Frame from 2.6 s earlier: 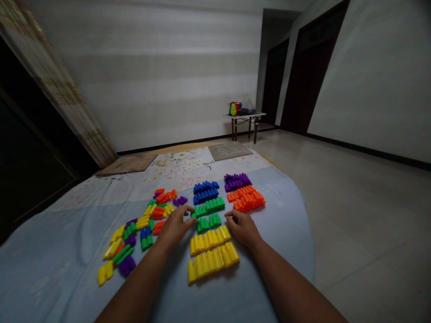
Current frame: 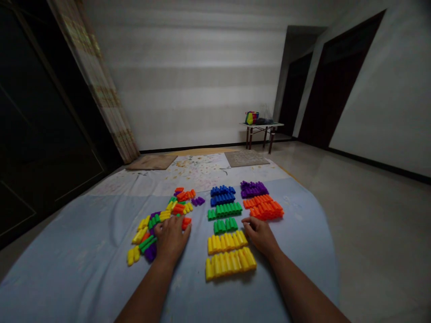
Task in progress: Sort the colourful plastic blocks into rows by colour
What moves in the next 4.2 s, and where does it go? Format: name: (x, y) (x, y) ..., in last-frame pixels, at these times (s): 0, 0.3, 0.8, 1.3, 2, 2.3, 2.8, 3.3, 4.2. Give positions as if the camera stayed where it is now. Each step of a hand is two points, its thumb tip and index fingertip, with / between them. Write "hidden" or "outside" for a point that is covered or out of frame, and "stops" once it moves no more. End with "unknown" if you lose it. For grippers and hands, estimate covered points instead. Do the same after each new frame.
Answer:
orange plastic block: (187, 223) (188, 227) (189, 226) (194, 220) (243, 204) (249, 203) stops
left hand: (187, 225)/(184, 218) (187, 232)/(188, 224) (187, 232)/(188, 224) (195, 228)/(191, 217) (245, 210)/(243, 199) (252, 210)/(252, 199) (253, 211)/(253, 200) (253, 212)/(253, 200) (177, 212)/(178, 213)
right hand: (246, 225)/(242, 224) (246, 224)/(242, 223) (247, 224)/(242, 223) (262, 231)/(258, 233) (262, 232)/(257, 232) (262, 231)/(257, 232) (262, 231)/(257, 232) (262, 231)/(257, 232) (261, 234)/(258, 236)

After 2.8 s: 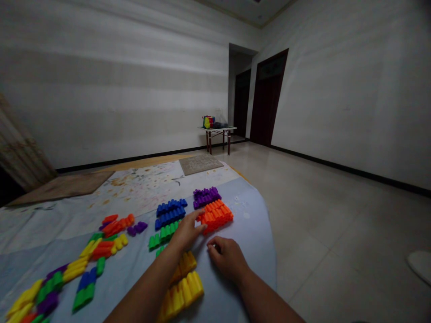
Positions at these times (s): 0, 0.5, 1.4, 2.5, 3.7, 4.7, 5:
orange plastic block: (103, 249) (103, 249) (103, 249) (103, 249) (113, 270) (195, 203) (224, 202)
left hand: (204, 226)/(204, 212) (204, 227)/(204, 212) (87, 266)/(94, 264) (106, 297)/(121, 285) (92, 284)/(107, 275) (111, 281)/(123, 274) (114, 280)/(125, 274)
right hand: (212, 248)/(207, 250) (212, 248)/(208, 249) (211, 251)/(209, 253) (113, 257)/(110, 251) (104, 287)/(110, 260) (193, 216)/(188, 199) (226, 209)/(217, 199)

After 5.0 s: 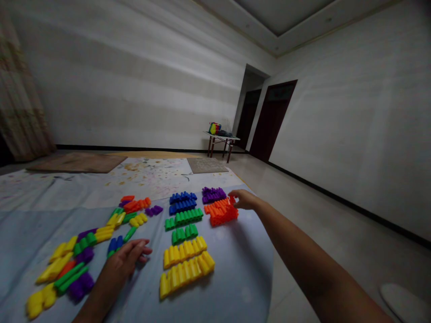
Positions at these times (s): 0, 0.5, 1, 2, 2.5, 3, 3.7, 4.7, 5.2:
orange plastic block: (231, 201) (231, 205) (237, 209) (237, 209) hidden hidden hidden hidden hidden
orange plastic block: (133, 206) (133, 206) (133, 206) (133, 206) (124, 222) (112, 243) (123, 239) (134, 234) (131, 230)
bunch of mixed-colour blocks: (131, 214) (131, 214) (131, 214) (131, 214) (130, 222) (103, 254) stops
left hand: (145, 242)/(147, 243) (146, 242)/(147, 243) (145, 244)/(148, 247) (140, 254)/(145, 264) (142, 263)/(149, 268) (151, 267)/(154, 272) (152, 269)/(154, 275) (153, 267)/(154, 272) (151, 259)/(154, 266)
right hand: (235, 206)/(227, 197) (237, 211)/(228, 202) (236, 209)/(226, 202) (133, 211)/(133, 204) (107, 217)/(117, 208) (98, 229)/(102, 235) (127, 231)/(118, 226) (140, 229)/(139, 223) (139, 231)/(136, 225)

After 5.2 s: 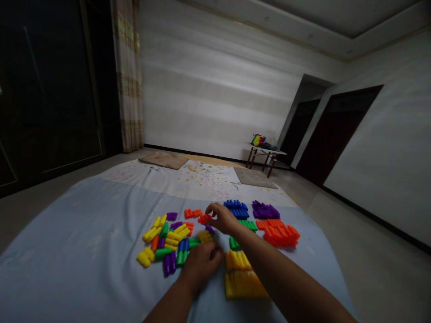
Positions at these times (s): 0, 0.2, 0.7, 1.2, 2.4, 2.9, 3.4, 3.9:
orange plastic block: (204, 219) (211, 225) (226, 235) (266, 222) (294, 229) stops
left hand: (220, 251)/(220, 258) (219, 237)/(218, 236) (226, 240)/(219, 232) (225, 241)/(219, 232) (221, 240)/(217, 238) (222, 240)/(217, 239) stops
right hand: (208, 222)/(207, 216) (216, 228)/(216, 222) (231, 253)/(229, 233) (268, 235)/(257, 215) (299, 224)/(287, 213) (301, 232)/(292, 226) (293, 229)/(283, 222) (310, 226)/(304, 220)

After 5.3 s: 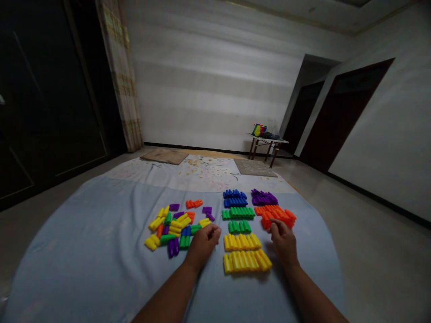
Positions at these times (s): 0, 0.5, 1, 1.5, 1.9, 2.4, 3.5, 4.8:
yellow plastic block: (184, 220) (184, 220) (184, 220) (184, 220) (184, 220) (197, 227) (224, 210) (257, 236)
left hand: (220, 230)/(221, 237) (222, 239)/(224, 240) (213, 230)/(214, 225) (211, 234)/(209, 219) (193, 221)/(191, 213) (200, 231)/(197, 218) (227, 216)/(222, 217) (214, 218)/(217, 226)
right hand: (273, 225)/(270, 222) (265, 234)/(263, 230) (272, 230)/(267, 227) (264, 216)/(259, 214) (258, 220)/(254, 218) (259, 219)/(255, 218) (255, 222)/(251, 219) (255, 248)/(251, 229)

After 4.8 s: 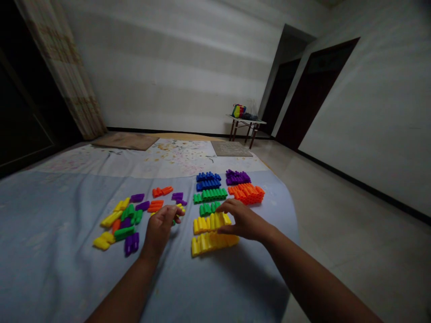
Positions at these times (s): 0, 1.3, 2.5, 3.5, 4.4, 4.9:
left hand: (176, 207)/(182, 215) (189, 219)/(189, 228) (190, 218)/(189, 228) (198, 226)/(196, 226) (187, 219)/(189, 218) (154, 222)/(165, 213)
right hand: (220, 231)/(217, 212) (214, 222)/(212, 207) (225, 213)/(221, 206) (216, 231)/(211, 213) (232, 204)/(229, 205) (235, 205)/(233, 207)

